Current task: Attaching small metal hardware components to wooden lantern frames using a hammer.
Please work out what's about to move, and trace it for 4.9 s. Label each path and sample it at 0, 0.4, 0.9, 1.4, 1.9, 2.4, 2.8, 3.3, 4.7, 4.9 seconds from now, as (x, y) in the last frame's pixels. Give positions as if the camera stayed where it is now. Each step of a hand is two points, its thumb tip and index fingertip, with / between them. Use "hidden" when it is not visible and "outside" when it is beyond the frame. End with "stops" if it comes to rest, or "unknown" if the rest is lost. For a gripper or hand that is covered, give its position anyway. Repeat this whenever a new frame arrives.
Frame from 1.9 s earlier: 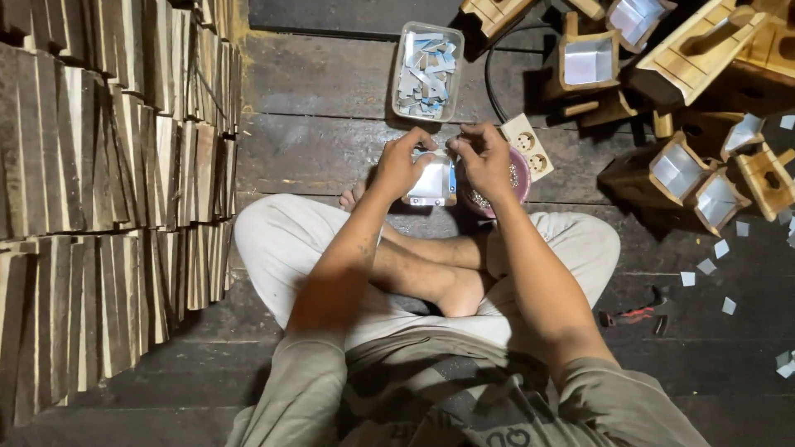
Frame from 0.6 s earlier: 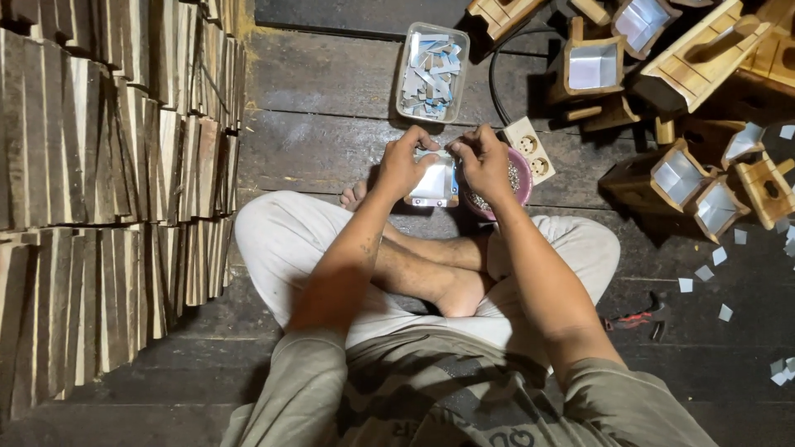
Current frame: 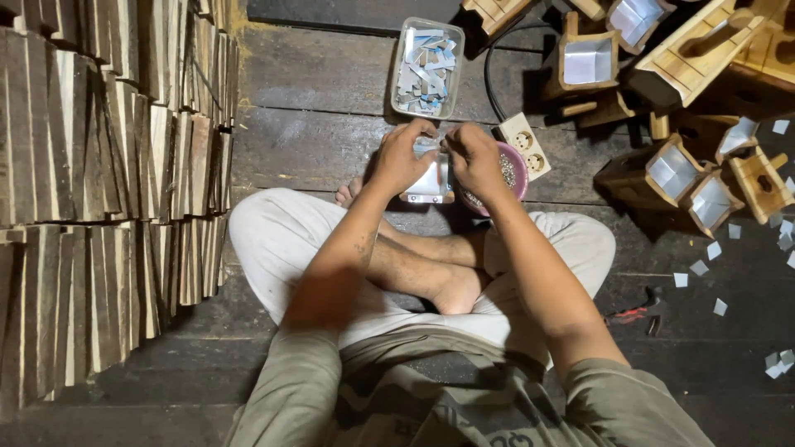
claw hammer with red and black handle: (632, 313) (632, 313) (632, 313) (624, 310) (669, 274) (517, 132) (487, 133) (426, 112) (412, 111) (410, 110)
left hand: (434, 155)/(433, 134) (433, 151)/(440, 116) (434, 150)/(431, 133) (432, 151)/(426, 139) (435, 151)/(427, 139) (429, 154)/(421, 138) (429, 154)/(421, 141) (417, 156)/(408, 141) (414, 155)/(400, 136) (413, 155)/(400, 137)
right hand: (443, 141)/(449, 143) (448, 140)/(449, 148) (600, 188)/(617, 181) (624, 305)/(623, 311) (641, 273)/(664, 273) (503, 162)/(536, 110) (480, 168)/(514, 113) (437, 151)/(442, 103) (421, 140)/(432, 100) (421, 142)/(429, 103)

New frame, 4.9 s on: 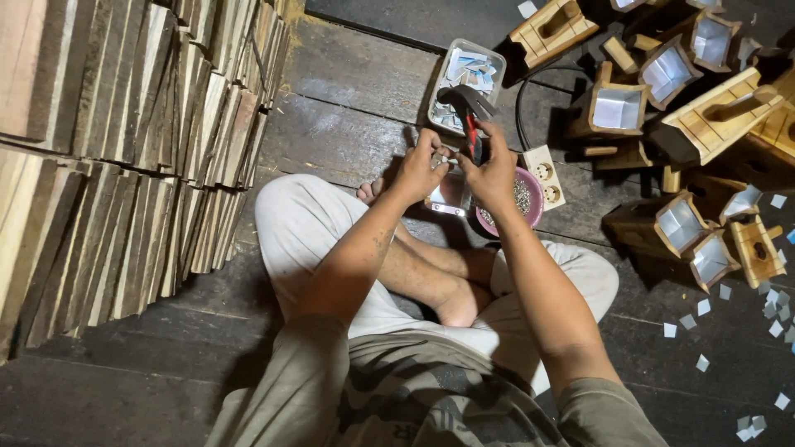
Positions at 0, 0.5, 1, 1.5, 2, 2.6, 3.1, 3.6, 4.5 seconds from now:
claw hammer with red and black handle: (470, 120) (466, 121) (466, 121) (463, 121) (465, 121) (463, 122) (458, 122) (466, 120) (451, 119)
right hand: (458, 155)/(476, 120) (458, 155)/(472, 120) (459, 157)/(475, 121) (461, 155)/(470, 118) (461, 155)/(475, 120) (462, 152)/(471, 122) (458, 158)/(465, 127) (461, 154)/(476, 131) (455, 156)/(458, 126)

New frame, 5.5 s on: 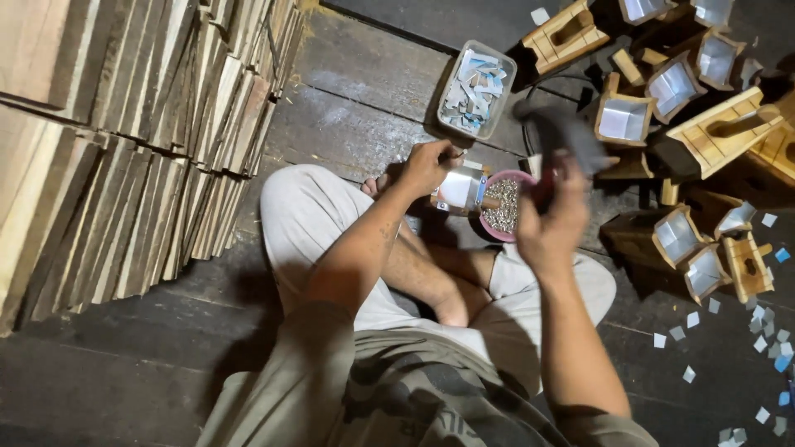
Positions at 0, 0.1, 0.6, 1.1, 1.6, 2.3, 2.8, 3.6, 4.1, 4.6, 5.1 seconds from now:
claw hammer with red and black handle: (555, 155) (493, 165) (484, 120) (583, 93) (607, 360) hidden hidden hidden hidden hidden (570, 345)
left hand: (461, 163)/(455, 160) (455, 163)/(458, 161) (452, 169)/(459, 152) (459, 176)/(466, 144) (459, 171)/(475, 147) (462, 174)/(472, 147) (460, 171)/(467, 150) (458, 168)/(470, 151) (458, 170)/(470, 152) (460, 172)/(470, 156) (457, 173)/(466, 158)
right hand: (524, 183)/(558, 154) (484, 205)/(494, 164) (457, 158)/(510, 112) (524, 122)/(575, 107) (596, 353)/(610, 359) (520, 220)/(532, 197) (512, 214)/(512, 204) (476, 161)/(479, 165) (473, 167)/(479, 167) (552, 198)/(564, 189) (570, 343)/(578, 353)

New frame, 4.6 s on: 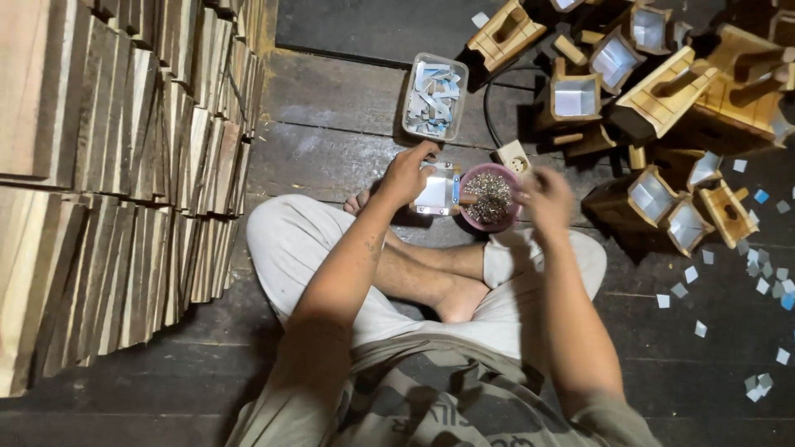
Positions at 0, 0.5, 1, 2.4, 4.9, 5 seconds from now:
claw hammer with red and black handle: hidden (581, 322) (603, 226) (468, 172) (507, 319) (507, 319)
right hand: (525, 179)/(535, 168) (582, 320)/(593, 330) (575, 246)/(625, 209) (463, 207)/(466, 168) outside outside

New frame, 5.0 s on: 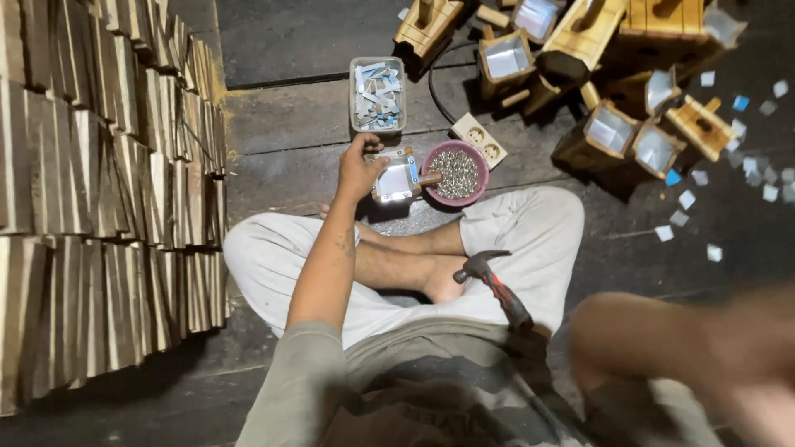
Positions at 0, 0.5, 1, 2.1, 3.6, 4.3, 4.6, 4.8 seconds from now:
claw hammer with red and black handle: (494, 286) (494, 286) (494, 286) (494, 286) (453, 248) (392, 143) (393, 138) (385, 148)
wooden lantern frame with metal strips: (396, 178) (390, 169) (385, 168) (385, 170) (386, 170) (383, 169) stops
left hand: (388, 161)/(377, 142) (367, 154)/(360, 134) (368, 156)/(362, 138) (368, 156)/(357, 146) stops
right hand: (758, 262)/(760, 228) (447, 178)/(445, 163) (440, 153)/(441, 148) (373, 149)/(377, 148) (453, 260)/(435, 234) (385, 174)/(386, 130) (388, 170)/(390, 127) (386, 175)/(381, 135)

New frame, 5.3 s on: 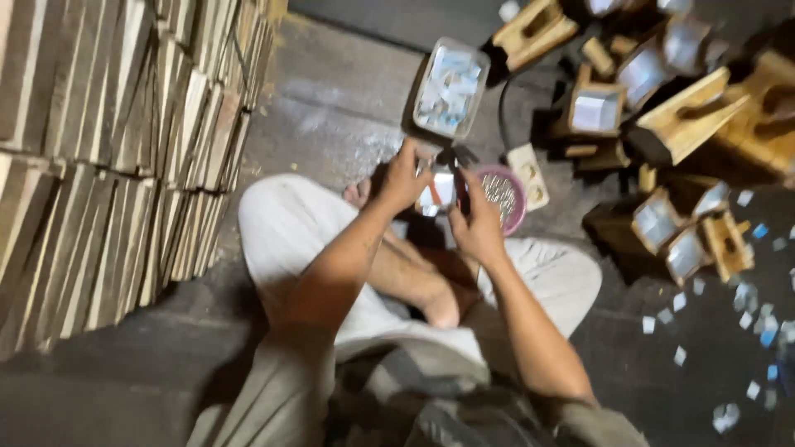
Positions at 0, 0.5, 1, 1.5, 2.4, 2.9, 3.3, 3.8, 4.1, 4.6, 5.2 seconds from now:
claw hammer with red and black handle: (458, 176) (502, 279) (482, 340) stops
wooden lantern frame with metal strips: (436, 189) (447, 196) (482, 217) (573, 256) (651, 396) stops
wooden lantern frame with peg handle: (684, 118) (684, 118) (684, 118) (684, 118) (684, 118) (702, 123) (758, 127) (439, 189) (433, 190) stops
left hand: (428, 171)/(421, 154) (440, 182)/(442, 154) (462, 243)/(495, 182) (544, 295)/(576, 229) (443, 147)/(445, 134) (448, 175)/(455, 153) (430, 160)/(424, 138) (421, 172)/(435, 157) (419, 174)/(435, 161) (428, 173)/(427, 158) (425, 172)/(423, 146)
right hand: (450, 210)/(458, 170) (499, 309)/(514, 268) (519, 318)/(543, 265) (556, 290)/(567, 294) (673, 358)/(693, 373) (678, 144)/(686, 145) (792, 130)/(794, 143) (460, 196)/(467, 203) (453, 110)/(461, 106) (446, 103)/(449, 99) (458, 180)/(457, 178)

